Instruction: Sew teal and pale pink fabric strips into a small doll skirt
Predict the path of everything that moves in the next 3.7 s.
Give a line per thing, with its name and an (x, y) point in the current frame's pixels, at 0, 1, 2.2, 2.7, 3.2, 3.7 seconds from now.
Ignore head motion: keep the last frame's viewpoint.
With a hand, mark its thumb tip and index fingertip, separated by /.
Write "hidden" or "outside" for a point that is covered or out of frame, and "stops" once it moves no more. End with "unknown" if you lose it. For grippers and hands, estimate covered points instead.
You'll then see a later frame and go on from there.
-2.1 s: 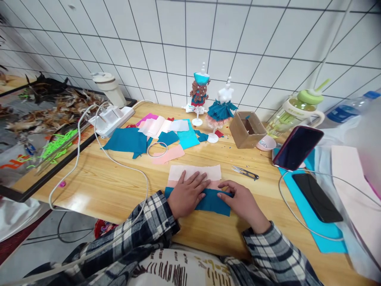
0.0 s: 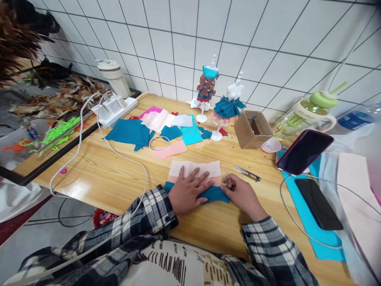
teal and pale pink striped fabric panel: (201, 180) (201, 180) (201, 177) (197, 169) (209, 191) (195, 187)
black thread snips: (248, 173) (248, 173) (248, 173) (241, 174) (247, 185) (226, 182)
left hand: (207, 201)/(214, 183) (208, 201)/(215, 187) (192, 200)/(200, 178) (200, 190)/(206, 189) (204, 164)/(206, 165) (206, 159)/(206, 161)
right hand: (223, 187)/(224, 185) (222, 184)/(224, 183) (218, 205)/(219, 181) (241, 175)/(239, 175) (260, 177)/(227, 177) (218, 184)/(221, 187)

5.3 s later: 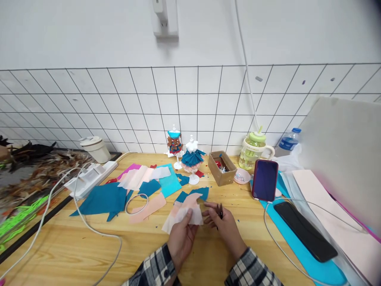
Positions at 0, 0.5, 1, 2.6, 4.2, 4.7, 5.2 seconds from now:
teal and pale pink striped fabric panel: (186, 209) hidden hidden (186, 198) (188, 200) stops
black thread snips: (220, 211) (202, 228) (194, 244) (198, 239) (203, 236) (204, 235) (206, 233)
right hand: (209, 209)/(205, 208) (201, 218)/(198, 224) (193, 230)/(190, 237) (196, 225)/(195, 234) (200, 221)/(198, 230) (201, 220)/(199, 228) (203, 219)/(201, 226)

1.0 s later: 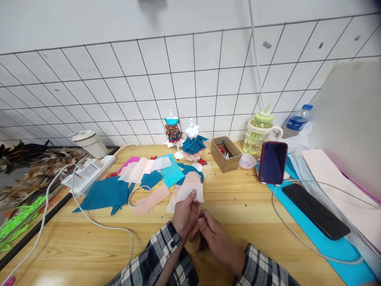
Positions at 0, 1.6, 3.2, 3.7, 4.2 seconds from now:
black thread snips: (201, 232) (204, 226) (209, 223) (210, 222) (212, 219)
right hand: (199, 218)/(196, 225) (202, 213)/(201, 221) (206, 209)/(204, 217) (207, 207)/(205, 215) (209, 206)/(207, 213)

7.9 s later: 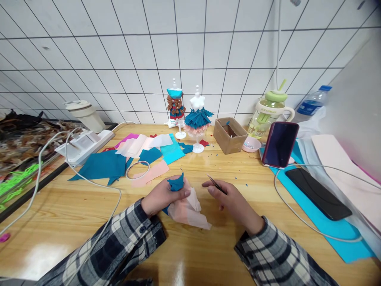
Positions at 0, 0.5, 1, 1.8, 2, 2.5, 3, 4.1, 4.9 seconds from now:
teal and pale pink striped fabric panel: (186, 205) (186, 215) (184, 222) (179, 207) (181, 206) (180, 207) (184, 215) (177, 232) (177, 234)
black thread snips: (217, 186) (209, 195) (214, 189) (220, 190) (219, 189) (218, 189) (215, 187) (215, 199) (210, 200)
left hand: (192, 192)/(184, 193) (196, 207)/(194, 206) (191, 203)/(196, 199) (178, 181)/(183, 178) (178, 181)/(183, 176) (179, 183)/(184, 172) (182, 196)/(184, 173) (192, 199)/(181, 203) (193, 198)/(188, 201)
right hand: (206, 189)/(203, 187) (202, 203)/(205, 204) (206, 193)/(206, 194) (223, 182)/(221, 196) (222, 180)/(221, 194) (221, 180)/(219, 194) (204, 197)/(205, 191) (215, 188)/(221, 203) (209, 188)/(211, 205)

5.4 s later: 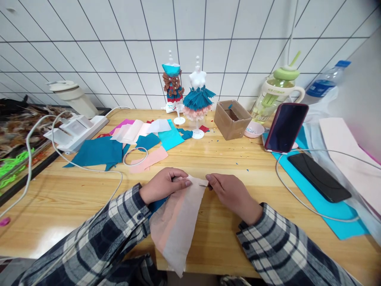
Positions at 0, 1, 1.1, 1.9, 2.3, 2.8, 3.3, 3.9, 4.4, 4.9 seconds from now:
left hand: (193, 183)/(187, 186) (194, 184)/(189, 187) (194, 184)/(190, 186) (194, 182)/(187, 188) (194, 183)/(188, 187) (195, 183)/(188, 186) (196, 184)/(191, 186) (193, 187)/(186, 190) (196, 190)/(189, 189) (197, 187)/(188, 186)

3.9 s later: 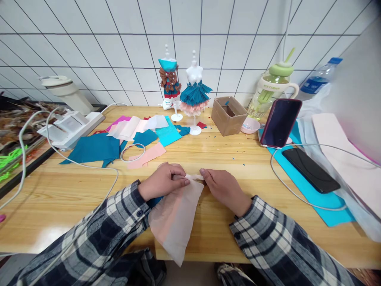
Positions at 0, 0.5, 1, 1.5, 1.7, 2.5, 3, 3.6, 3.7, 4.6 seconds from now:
teal and pale pink striped fabric panel: (175, 213) (177, 214) (178, 214) (179, 215) (179, 215) (181, 216) (185, 207) (188, 195) (187, 194) (189, 201)
black thread snips: (202, 180) (201, 182) (198, 180) (198, 180) (197, 181) (196, 180) (203, 167) (213, 164) (218, 160) (202, 174)
right hand: (202, 170)/(206, 185) (199, 171)/(204, 186) (198, 171)/(202, 184) (198, 172)/(201, 184) (196, 173)/(200, 185) (196, 173)/(200, 184) (194, 182)/(194, 171) (204, 171)/(204, 165) (211, 163)/(209, 158) (205, 167)/(207, 178)

